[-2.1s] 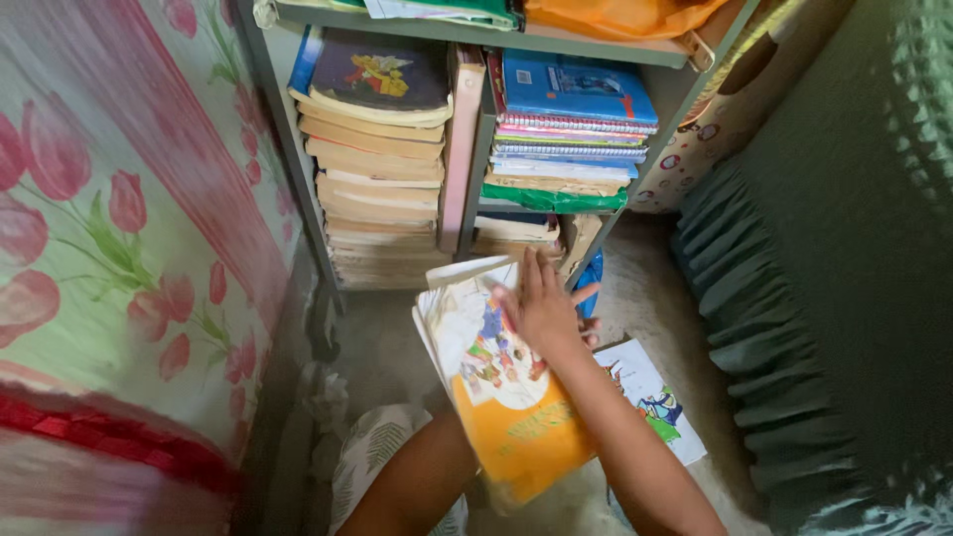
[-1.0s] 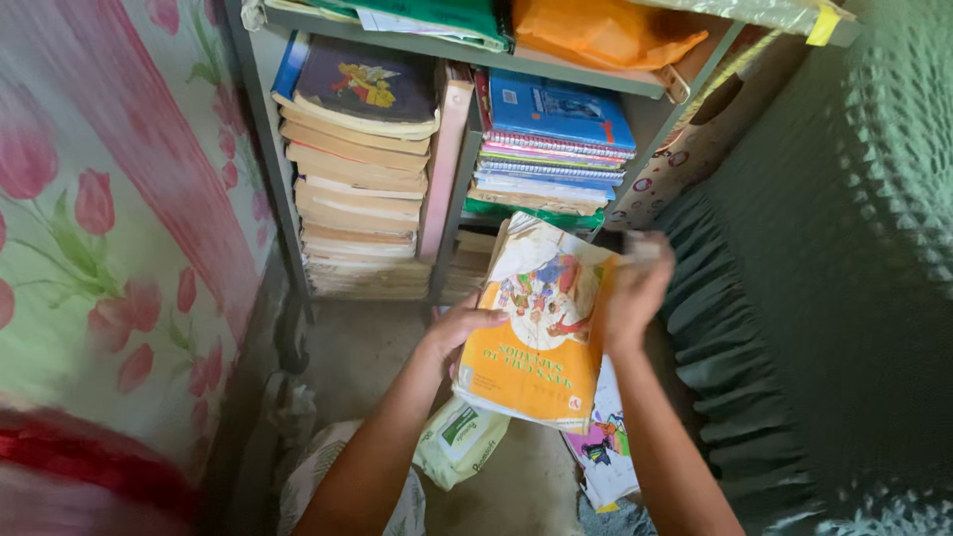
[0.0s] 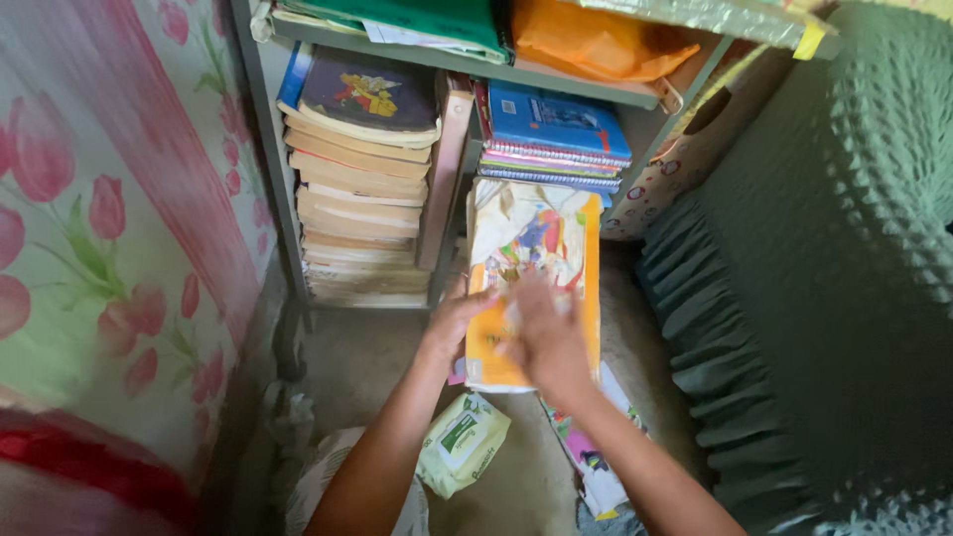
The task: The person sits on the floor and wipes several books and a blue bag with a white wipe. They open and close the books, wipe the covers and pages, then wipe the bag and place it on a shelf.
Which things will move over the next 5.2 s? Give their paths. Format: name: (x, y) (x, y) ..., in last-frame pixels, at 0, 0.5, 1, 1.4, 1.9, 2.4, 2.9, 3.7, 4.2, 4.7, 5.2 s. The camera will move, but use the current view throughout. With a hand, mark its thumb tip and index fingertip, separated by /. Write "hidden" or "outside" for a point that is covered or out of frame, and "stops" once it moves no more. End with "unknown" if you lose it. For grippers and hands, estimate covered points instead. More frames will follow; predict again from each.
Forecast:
orange-covered worn books: (533, 286) (537, 284) (542, 324) (542, 345) (509, 314) (483, 326) (485, 289) (455, 285) (384, 210) (332, 179) (276, 114)
white wipe: (539, 305) (602, 278) (563, 293) (570, 302) (608, 238) (709, 232) (582, 233) hidden hidden (343, 283) (261, 188)
left hand: (494, 293)/(493, 269) (496, 292)/(488, 260) (506, 312)/(434, 232) (497, 323)/(465, 257) (449, 291)/(447, 274) (425, 293)/(424, 272) (402, 283)/(404, 257) (346, 282)/(362, 255) (308, 208)/(249, 168) (269, 136)/(270, 114) (149, 124)/(200, 110)
right hand: (508, 346)/(523, 290) (589, 286)/(587, 283) (596, 319)/(586, 287) (606, 325)/(588, 283) (602, 264)/(614, 221) (722, 229)/(707, 225) (588, 245)/(564, 240) (522, 275)/(509, 267) (430, 258)/(428, 242) (356, 236)/(335, 238) (278, 155)/(262, 152)

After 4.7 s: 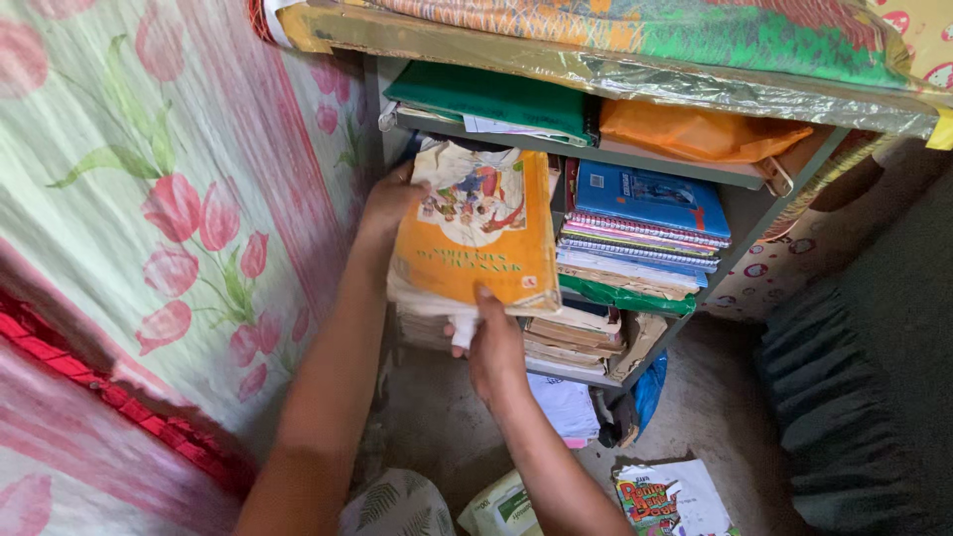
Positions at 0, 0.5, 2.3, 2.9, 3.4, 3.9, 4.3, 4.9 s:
orange-covered worn books: (476, 231) (442, 170) hidden hidden hidden (485, 230) stops
torn colorful workbook: (670, 500) (670, 500) (670, 500) outside outside (750, 476) (570, 465) (553, 438)
white wipe: (463, 329) (415, 227) outside outside (820, 521) outside (509, 530) (609, 444)
left hand: (431, 179)/(437, 160) (346, 165)/(385, 156) unknown
right hand: (486, 288)/(466, 284) (435, 202)/(423, 196) outside outside (807, 535)/outside outside/(861, 528) (548, 529)/(548, 511) (605, 466)/(642, 428)

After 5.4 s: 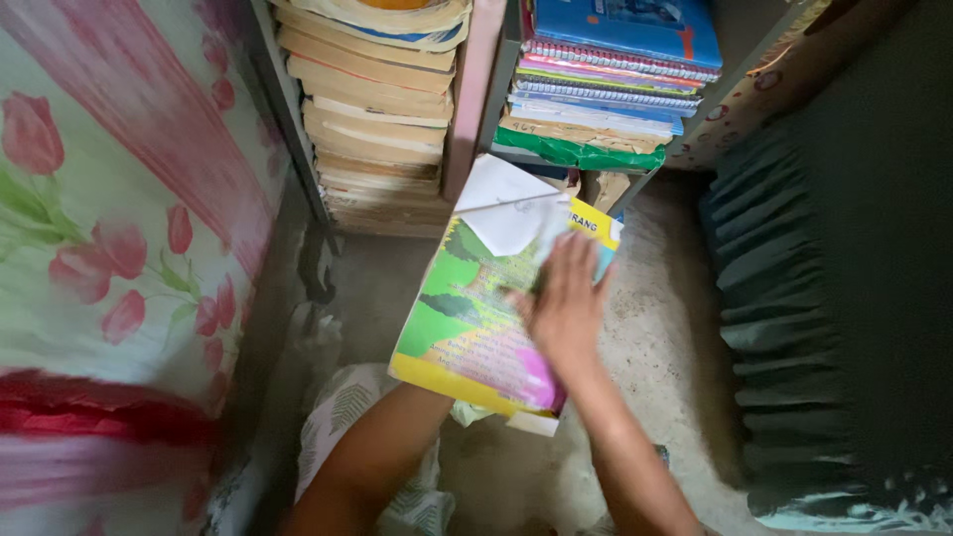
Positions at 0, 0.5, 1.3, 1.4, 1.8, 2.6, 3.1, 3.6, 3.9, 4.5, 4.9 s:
torn colorful workbook: (503, 295) (507, 300) (499, 295) (505, 297) (536, 310) (540, 280) (516, 267) (507, 283) (571, 297) (548, 296) (554, 306)
white wipe: (554, 231) (501, 246) (533, 227) (529, 228) (549, 235) (496, 262) (508, 283) (572, 287) (660, 297) (599, 266) (597, 218)
left hand: (484, 285)/(521, 275) (491, 283)/(525, 279) (489, 256)/(516, 261) (489, 247)/(514, 254) (503, 259)/(516, 275) (471, 224)/(521, 233) (456, 210)/(504, 211) (456, 220)/(498, 222) (495, 249)/(475, 226) (518, 265)/(536, 261) (510, 255)/(546, 261)
right hand: (510, 293)/(563, 242) (475, 308)/(506, 248) (498, 267)/(543, 210) (503, 273)/(535, 216) (503, 277)/(559, 221) (451, 320)/(500, 243) (472, 343)/(517, 282) (574, 285)/(561, 275) (630, 299)/(631, 293) (599, 287)/(623, 256) (549, 257)/(599, 204)

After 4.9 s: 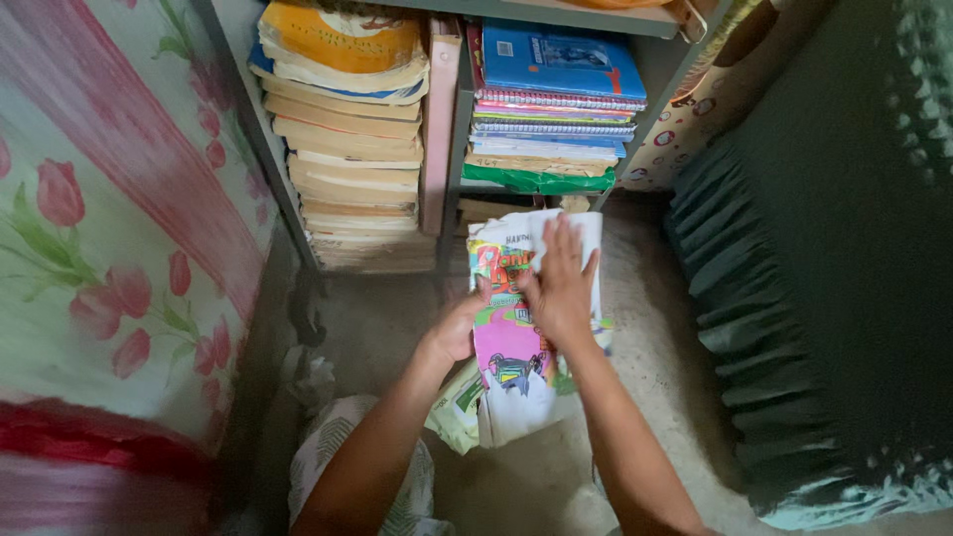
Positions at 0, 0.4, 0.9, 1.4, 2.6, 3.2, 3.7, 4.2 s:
torn colorful workbook: (533, 325) (516, 294) (492, 270) (500, 294) (487, 291) (463, 276) (454, 257) (432, 196)
white wipe: (554, 235) (483, 293) (585, 310) (559, 262) (486, 243) (487, 251) (467, 336) hidden
left hand: (482, 282)/(517, 283) (451, 263)/(491, 269) (419, 242)/(462, 237) (442, 254)/(486, 246) (431, 287)/(479, 279) (417, 280)/(462, 266) (399, 272)/(443, 255) unknown
right hand: (518, 277)/(553, 223) (475, 335)/(479, 294) (599, 304)/(587, 304) (555, 262)/(585, 231) (447, 288)/(462, 233) (475, 287)/(476, 247) (483, 375)/(453, 345) (547, 294)/(502, 279)

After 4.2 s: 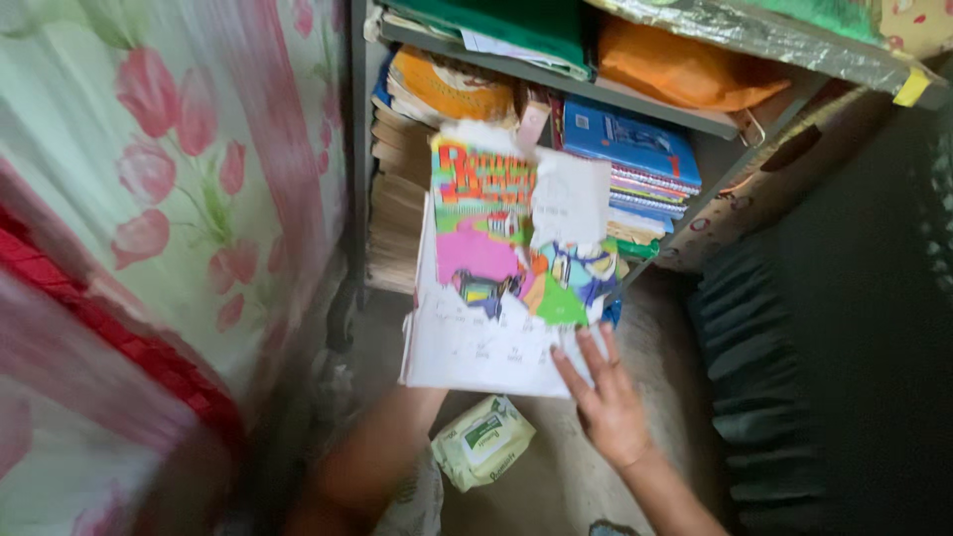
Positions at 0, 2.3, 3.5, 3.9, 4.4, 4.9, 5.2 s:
blue plastic bag with handle: (612, 313) (591, 357) (566, 438) (556, 472) (531, 480) (528, 481) (530, 472)
white wipe: hidden hidden (621, 427) (607, 436) (616, 516) (605, 510) (584, 444)
right hand: (589, 379)/(554, 351) (593, 375)/(599, 375) (621, 449)/(620, 442) (552, 446)/(589, 433) (557, 503)/(586, 498) (550, 490)/(587, 497) (531, 451)/(566, 440)

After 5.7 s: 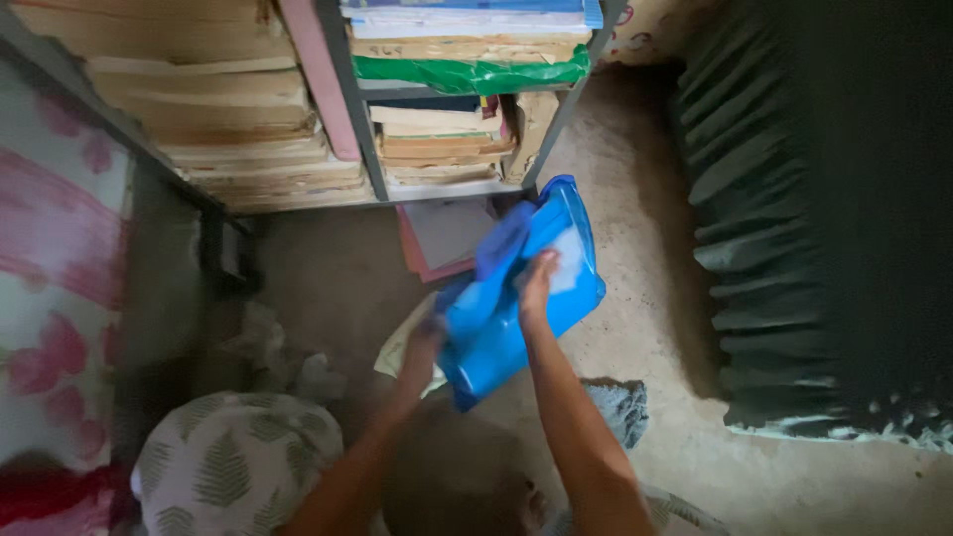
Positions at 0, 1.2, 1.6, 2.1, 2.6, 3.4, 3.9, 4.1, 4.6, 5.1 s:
blue plastic bag with handle: (518, 292) (529, 337) (441, 301) (431, 321) (438, 307) (449, 320) (453, 317) (456, 313) (449, 318) (445, 307)
white wipe: (563, 259) hidden (563, 255) (495, 259) (532, 297) (500, 237) (462, 279) (393, 342) (461, 275) (471, 389)
left hand: (443, 325)/(450, 311) (505, 315)/(470, 302) (425, 273)/(408, 271) (407, 278)/(397, 272) (404, 270)/(398, 266) (408, 271)/(408, 262) (413, 270)/(410, 268) (413, 273)/(408, 276) (408, 266)/(410, 280) (398, 262)/(402, 265)
right hand: (539, 251)/(546, 249) (615, 263)/(604, 247) (571, 264)/(560, 262) (453, 274)/(486, 255) (492, 307)/(517, 294) (468, 256)/(495, 241) (429, 314)/(458, 291) (379, 411)/(392, 362) (426, 318)/(454, 282) (460, 366)/(490, 359)

